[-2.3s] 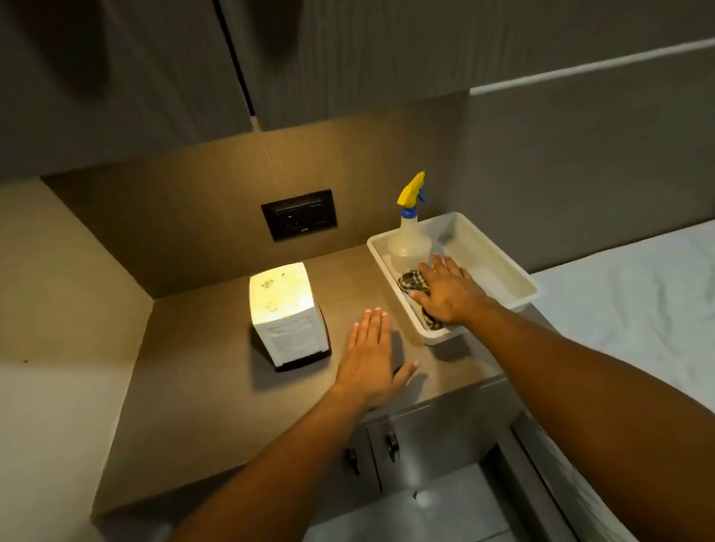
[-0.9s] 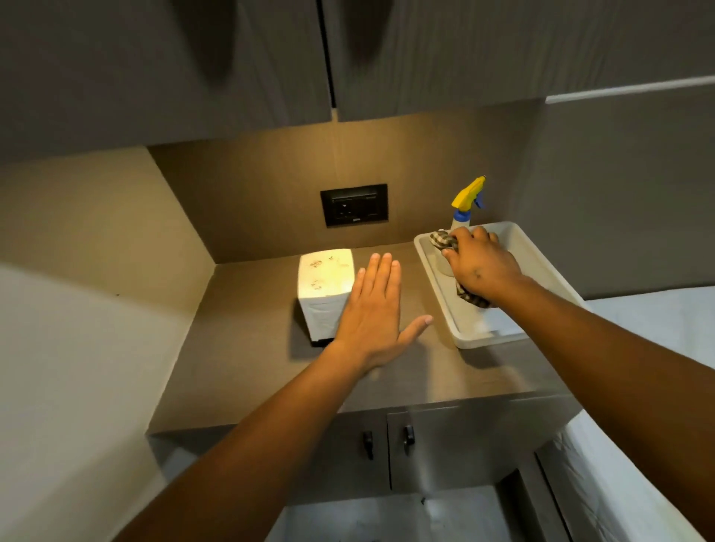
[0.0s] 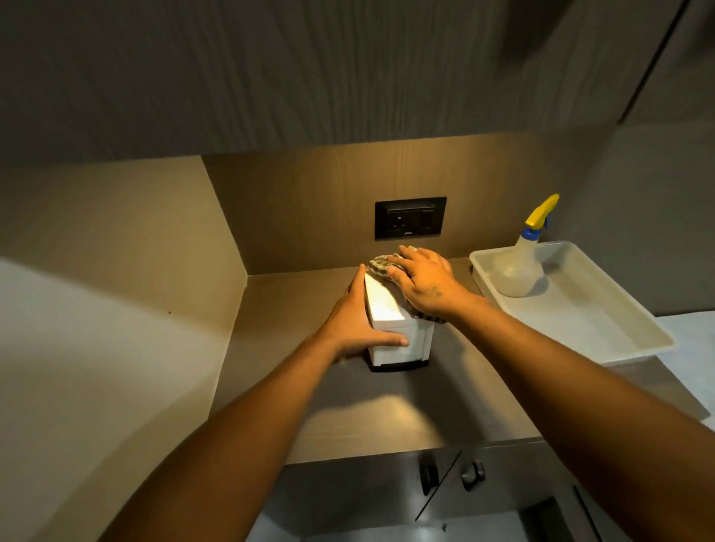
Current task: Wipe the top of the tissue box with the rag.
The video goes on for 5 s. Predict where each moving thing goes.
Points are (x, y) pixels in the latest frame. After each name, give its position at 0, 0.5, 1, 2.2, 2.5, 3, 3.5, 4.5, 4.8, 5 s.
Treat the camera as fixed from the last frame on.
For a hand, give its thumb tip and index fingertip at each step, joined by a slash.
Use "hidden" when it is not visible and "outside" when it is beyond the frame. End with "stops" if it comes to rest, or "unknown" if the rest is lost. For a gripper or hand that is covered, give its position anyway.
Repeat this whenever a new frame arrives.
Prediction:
checkered rag: (402, 279) (401, 282) (398, 284) (405, 282) (421, 291) (412, 289) (410, 294) (424, 302) (430, 297) (432, 296)
left hand: (410, 341)/(368, 267) (411, 341)/(375, 273) (409, 342)/(375, 274) (411, 341)/(374, 275) (405, 333)/(375, 279) (416, 341)/(379, 275) (415, 342)/(378, 276) (407, 349)/(379, 282) (404, 346)/(380, 282) (410, 344)/(385, 282)
right hand: (390, 266)/(388, 255) (389, 283)/(385, 266) (394, 288)/(387, 272) (395, 295)/(390, 272) (378, 306)/(372, 283) (373, 256)/(375, 256) (384, 255)/(384, 258) (387, 272)/(390, 275) (374, 266)/(380, 268) (380, 263)/(384, 262)

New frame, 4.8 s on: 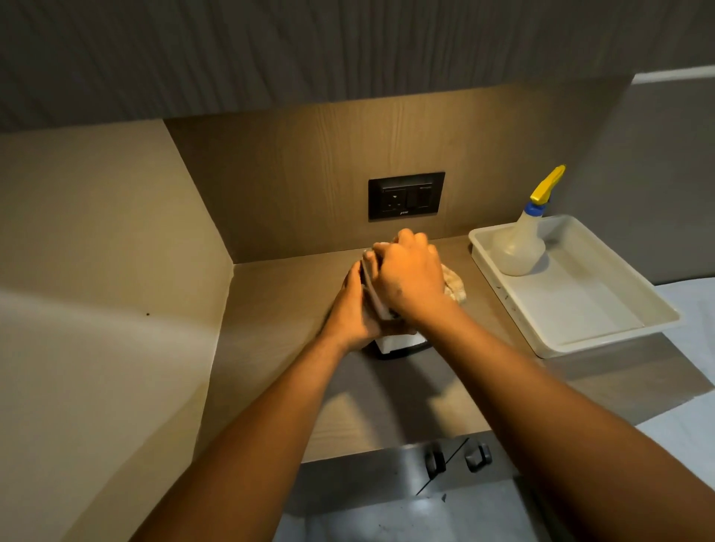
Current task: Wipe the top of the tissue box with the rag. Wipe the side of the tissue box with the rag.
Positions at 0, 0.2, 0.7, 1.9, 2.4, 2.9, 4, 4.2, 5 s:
checkered rag: (433, 282) (435, 280) (420, 278) (420, 338) (425, 338) (425, 338) (440, 294) (441, 290) (443, 313)
left hand: (406, 334)/(378, 266) (414, 332)/(384, 267) (419, 330)/(377, 261) (420, 342)/(411, 242) (415, 340)/(411, 242) (411, 339)/(410, 240) (417, 332)/(373, 239) (418, 333)/(377, 240) (418, 334)/(379, 240)
right hand: (372, 250)/(378, 252) (379, 247)/(382, 245) (392, 239)/(393, 246) (445, 291)/(429, 289) (444, 290)/(425, 298) (445, 290)/(426, 299) (417, 272)/(407, 256) (424, 267)/(416, 252) (427, 306)/(412, 289)

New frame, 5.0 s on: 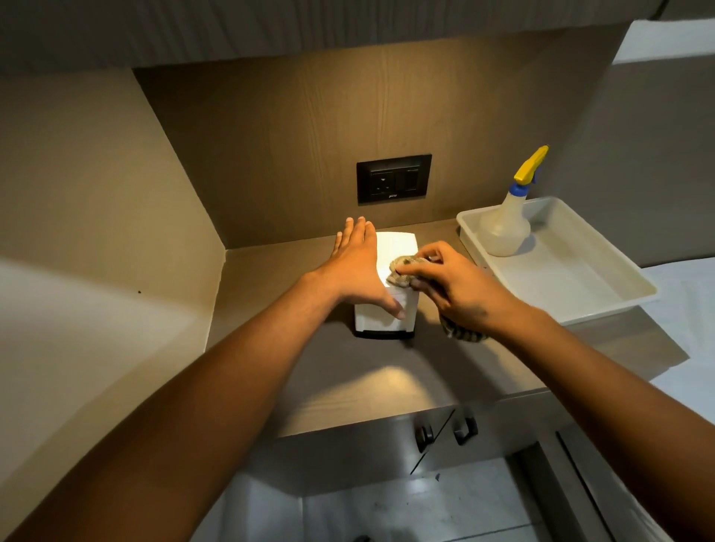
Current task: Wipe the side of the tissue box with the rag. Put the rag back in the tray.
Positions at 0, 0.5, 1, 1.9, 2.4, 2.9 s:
checkered rag: (428, 288) (426, 277) (412, 303) (425, 278) (528, 281) (542, 281)
left hand: (405, 310)/(367, 221) (402, 312)/(370, 220) (400, 316)/(379, 222) (402, 319)/(378, 221) (476, 300)/(431, 209) (544, 353)/(480, 290)
right hand: (412, 282)/(398, 266) (412, 240)/(400, 234) (431, 264)/(419, 260) (413, 250)/(403, 247) (553, 244)/(535, 239) (532, 245)/(527, 256)

